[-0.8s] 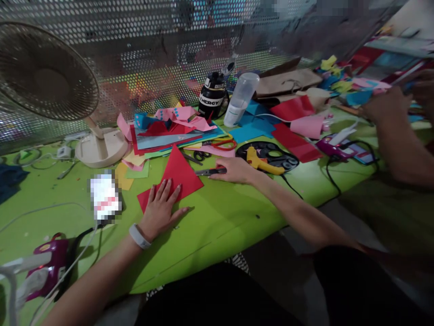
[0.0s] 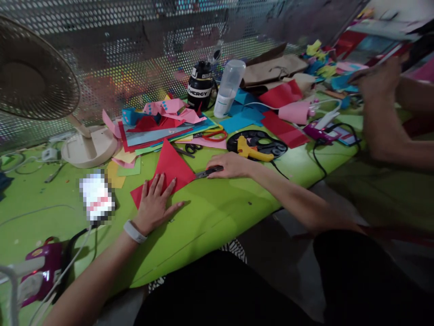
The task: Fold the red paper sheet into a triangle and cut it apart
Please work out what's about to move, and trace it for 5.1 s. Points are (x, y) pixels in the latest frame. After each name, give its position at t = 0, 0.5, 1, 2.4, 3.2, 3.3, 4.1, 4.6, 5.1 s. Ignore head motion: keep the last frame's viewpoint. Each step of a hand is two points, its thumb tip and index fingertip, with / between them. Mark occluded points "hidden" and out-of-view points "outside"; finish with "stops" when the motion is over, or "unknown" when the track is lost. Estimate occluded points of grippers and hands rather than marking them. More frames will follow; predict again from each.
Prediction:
red paper sheet: (168, 172) (169, 171) (169, 173) (175, 173) (175, 174) stops
utility knife: (210, 171) (206, 174) (206, 178) (200, 184) (196, 188) (196, 188) (190, 193) stops
right hand: (209, 177)/(206, 173) (206, 178)/(201, 171) (210, 179)/(203, 174) (201, 188)/(198, 181) (198, 192)/(194, 186) (198, 192)/(194, 186) (192, 196)/(189, 190) stops

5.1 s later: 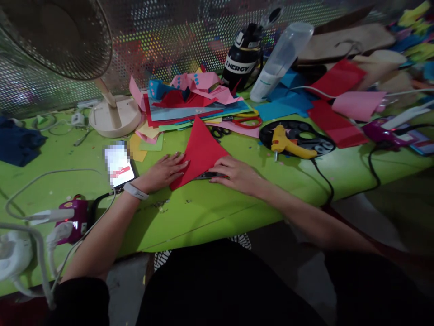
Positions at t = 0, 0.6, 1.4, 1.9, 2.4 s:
red paper sheet: (200, 154) (200, 154) (200, 154) (199, 156) (196, 163)
utility knife: (210, 176) (206, 179) (189, 192) (231, 123) (241, 133)
left hand: (182, 173)/(189, 162) (182, 174)/(190, 163) (182, 174)/(190, 163) (184, 176)/(184, 156) (175, 161)/(171, 137)
right hand: (210, 180)/(207, 171) (209, 183)/(205, 176) (198, 197)/(193, 189) (229, 129)/(230, 126) (201, 153)/(198, 147)

